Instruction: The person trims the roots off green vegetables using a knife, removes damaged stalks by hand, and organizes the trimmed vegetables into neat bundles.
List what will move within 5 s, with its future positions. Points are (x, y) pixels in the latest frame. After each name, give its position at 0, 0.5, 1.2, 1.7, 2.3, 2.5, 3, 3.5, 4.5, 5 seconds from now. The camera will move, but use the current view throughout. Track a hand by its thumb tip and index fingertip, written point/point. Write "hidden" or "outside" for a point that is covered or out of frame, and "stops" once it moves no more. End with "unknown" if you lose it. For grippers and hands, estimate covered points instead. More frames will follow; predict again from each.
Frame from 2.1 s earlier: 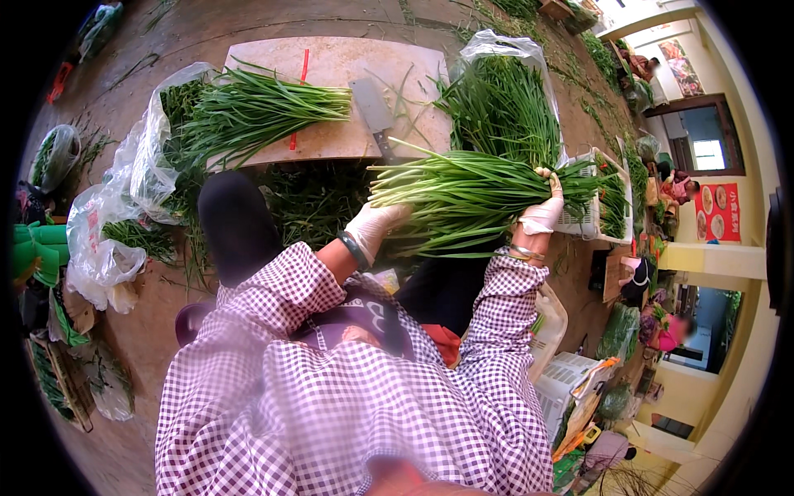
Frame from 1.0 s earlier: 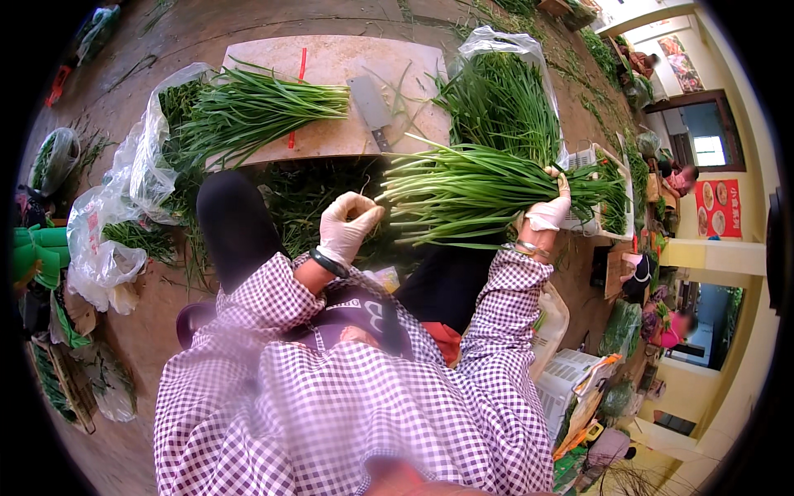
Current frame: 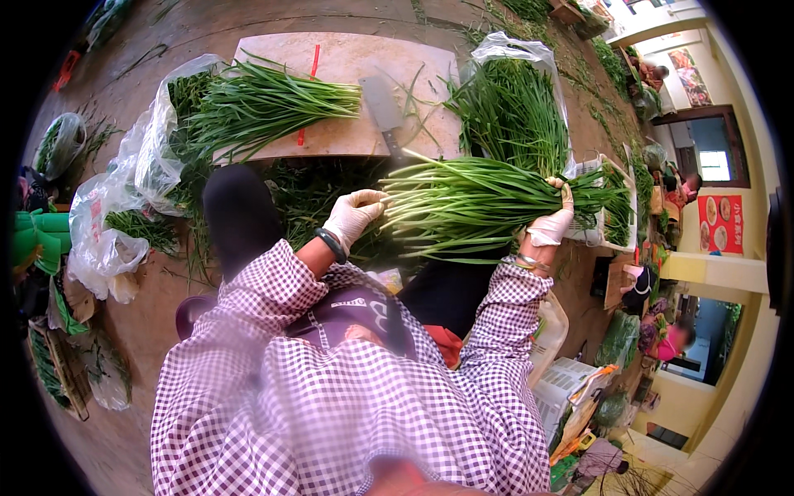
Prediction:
large bunch of garlic chives: (490, 203) (486, 205) (487, 161) (235, 214) (242, 231) (223, 224) (221, 217) (221, 216) (218, 224) (219, 227)
left hand: (384, 206)/(387, 197) (382, 215)/(379, 214) (440, 224)/(415, 136) (195, 179)/(206, 170) (157, 231)/(170, 224) (131, 242)/(138, 233) (136, 239)/(148, 221) (139, 233)/(149, 218) (135, 233)/(140, 235) (138, 235)/(143, 236)
right hand: (567, 184)/(561, 183) (564, 184)/(557, 182) (470, 154)/(466, 145) (293, 220)/(292, 164) (359, 233)/(358, 215) (333, 267)/(320, 238) (329, 237)/(320, 234) (358, 236)/(358, 244) (333, 191)/(342, 186) (337, 203)/(345, 182)

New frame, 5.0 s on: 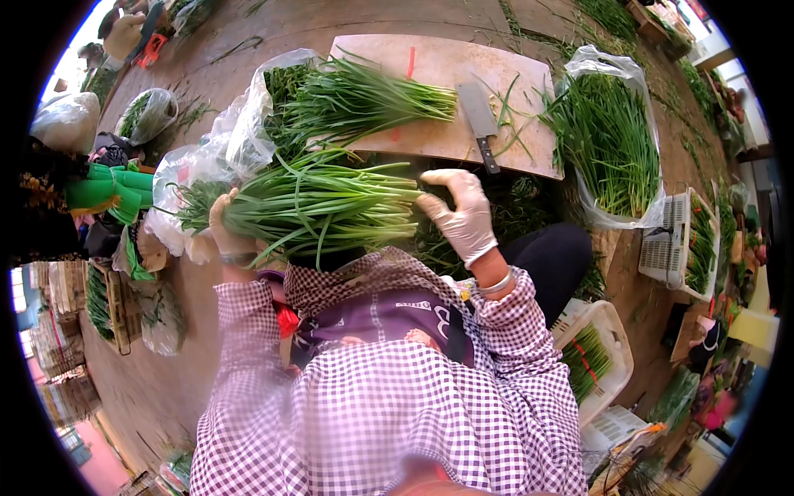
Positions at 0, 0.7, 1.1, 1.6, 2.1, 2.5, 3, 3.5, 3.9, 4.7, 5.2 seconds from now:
large bunch of garlic chives: (305, 206) (302, 204) (302, 204) (310, 206) (312, 205) (312, 206) (314, 205) (310, 206) (303, 213) (301, 222) (301, 229)
right hand: (425, 198)/(434, 178) (403, 196)/(400, 190) (408, 193)/(404, 191) (451, 196)/(459, 194) (405, 197)/(410, 179) (448, 185)/(450, 182) (428, 191)/(436, 194) (401, 226)/(408, 218) (425, 231)/(434, 231) (351, 160)/(344, 153) (365, 168)/(365, 166)

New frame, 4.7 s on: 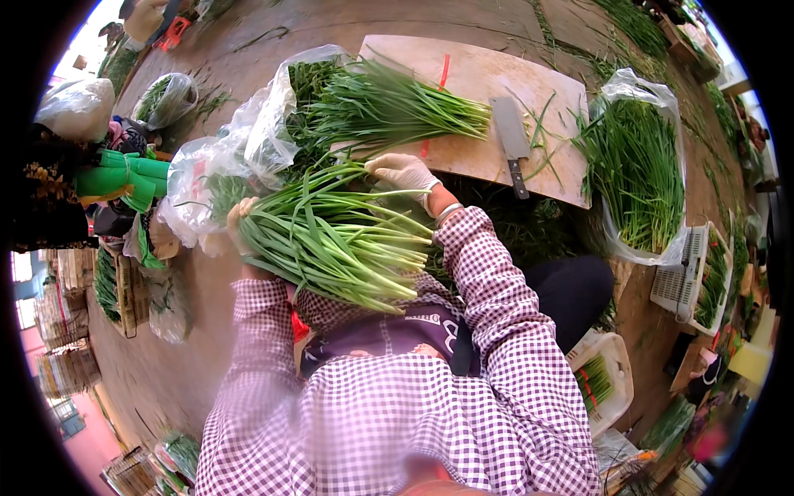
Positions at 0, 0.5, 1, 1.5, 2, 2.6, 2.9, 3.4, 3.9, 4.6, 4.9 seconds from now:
large bunch of garlic chives: (320, 236) (319, 243) (318, 246) (319, 245) (315, 241) (310, 233) (292, 243) (287, 233) (286, 222) (298, 211) (448, 207)
left hand: (239, 203)/(240, 213) (234, 211)/(236, 221) (235, 209)/(236, 219) (233, 210)/(236, 220) (231, 214)/(233, 221) (229, 218)/(231, 221) (206, 217)/(212, 225) (217, 192)/(224, 199) (220, 174)/(223, 181) (211, 188)/(219, 183) (242, 183)/(234, 156)
right hand: (375, 173)/(368, 166) (389, 182)/(389, 179) (369, 180)/(367, 174) (409, 200)/(408, 196) (386, 241)/(378, 237) (461, 220)/(458, 226) (433, 200)/(435, 180) (371, 203)/(352, 217) (367, 284)/(363, 205) (408, 215)/(401, 192) (531, 199)/(530, 195)

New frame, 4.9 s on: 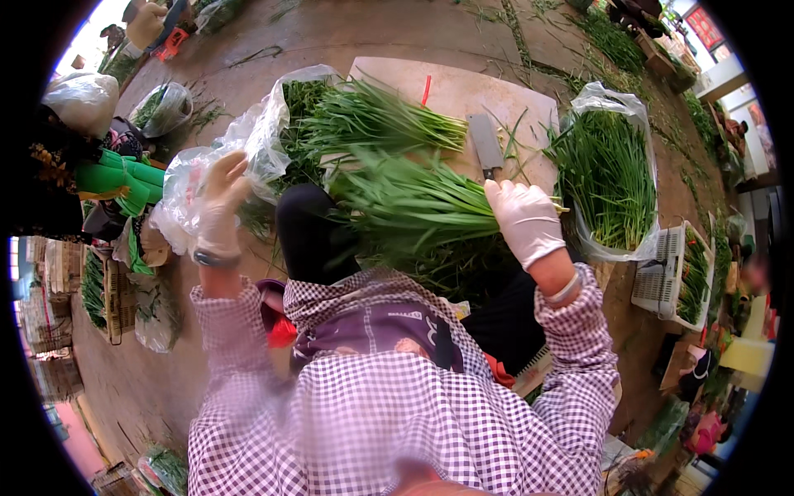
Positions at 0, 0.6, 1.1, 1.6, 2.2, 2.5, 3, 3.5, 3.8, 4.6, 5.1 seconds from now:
large bunch of garlic chives: (428, 205) (420, 208) (432, 204) (362, 76) (392, 119) (391, 117) (385, 115) (381, 115) (367, 114) (388, 113) (388, 107)
cleaver with black handle: (486, 149) (486, 149) (486, 149) (492, 148) (488, 139) (478, 130) (485, 148) stops
left hand: (245, 176)/(238, 152) (474, 242)/(476, 192) (449, 214)/(450, 193) (382, 90)/(384, 68) (418, 141)/(426, 118) (411, 138)/(422, 120) (410, 145)/(426, 118) (413, 147)/(425, 103) (418, 147)/(432, 103) (420, 146)/(431, 111) (414, 144)/(425, 109)
right hand: (502, 195)/(501, 191) (467, 207)/(469, 200) (546, 165)/(544, 155) (494, 183)/(493, 176) (493, 157)/(493, 150) (482, 119)/(489, 111) (433, 147)/(449, 105) (434, 147)/(439, 107) (437, 130)/(437, 119) (584, 209)/(585, 210) (622, 233)/(647, 233)

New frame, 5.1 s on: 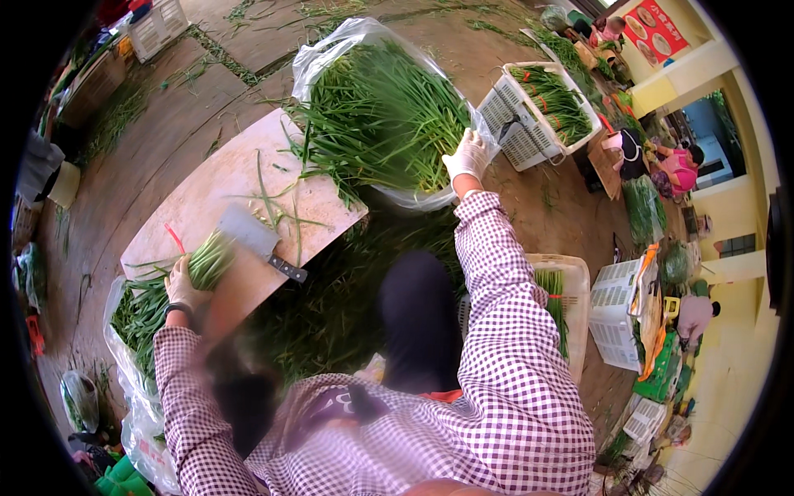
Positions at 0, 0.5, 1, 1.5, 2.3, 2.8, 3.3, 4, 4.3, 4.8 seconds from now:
small bunch of garlic chives: hidden hidden hidden hidden hidden hidden hidden (437, 129) (434, 125) (472, 79)
left hand: (211, 293)/(190, 256) (211, 296)/(189, 257) (209, 298)/(189, 257) (207, 301)/(186, 258) (206, 299)/(187, 258) (206, 299)/(187, 257) (205, 299)/(186, 258) (208, 297)/(188, 256) (208, 298)/(187, 256) (204, 299)/(177, 245)
right hand: (446, 156)/(471, 130) (445, 153)/(466, 125) (456, 125)/(464, 114) (461, 130)/(471, 134) (466, 137)/(478, 128) (462, 124)/(464, 125) (459, 138)/(473, 128) (460, 136)/(457, 139) (465, 131)/(461, 136) (490, 117)/(483, 119)

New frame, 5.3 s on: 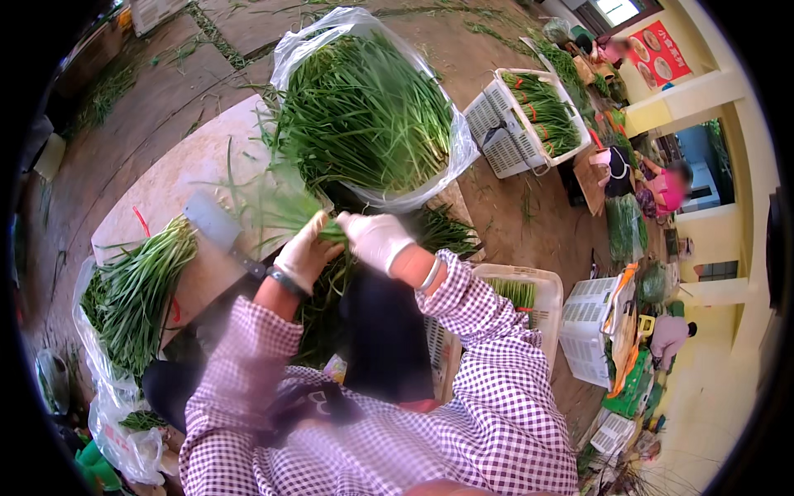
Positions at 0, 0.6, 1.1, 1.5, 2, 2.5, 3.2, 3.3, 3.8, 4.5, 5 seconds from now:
small bunch of garlic chives: (292, 213) (260, 224) (257, 225) (245, 239) (285, 220) (300, 204) (302, 214) (313, 212) (309, 223) (101, 400) (129, 412)
few stalks of garlic chives: hidden hidden hidden (391, 111) (354, 144) (295, 178) hidden hidden hidden hidden hidden
left hand: (322, 218)/(331, 215) (264, 202)/(274, 201) (271, 215)/(285, 215) (260, 235)/(272, 235) (301, 223)/(317, 218) (317, 207)/(327, 202) (321, 224)/(331, 220) (329, 225)/(338, 220) (321, 236)/(330, 225) (115, 402)/(115, 382) (126, 409)/(127, 393)
right hand: (358, 229)/(355, 220) (437, 132)/(441, 127) (449, 125)/(452, 125) (414, 131)/(416, 128) (387, 172)/(381, 167) (378, 196)/(376, 199) (346, 219)/(344, 222) (342, 218)/(343, 219) (417, 160)/(425, 159) (412, 175)/(410, 173) (214, 442)/(154, 383)

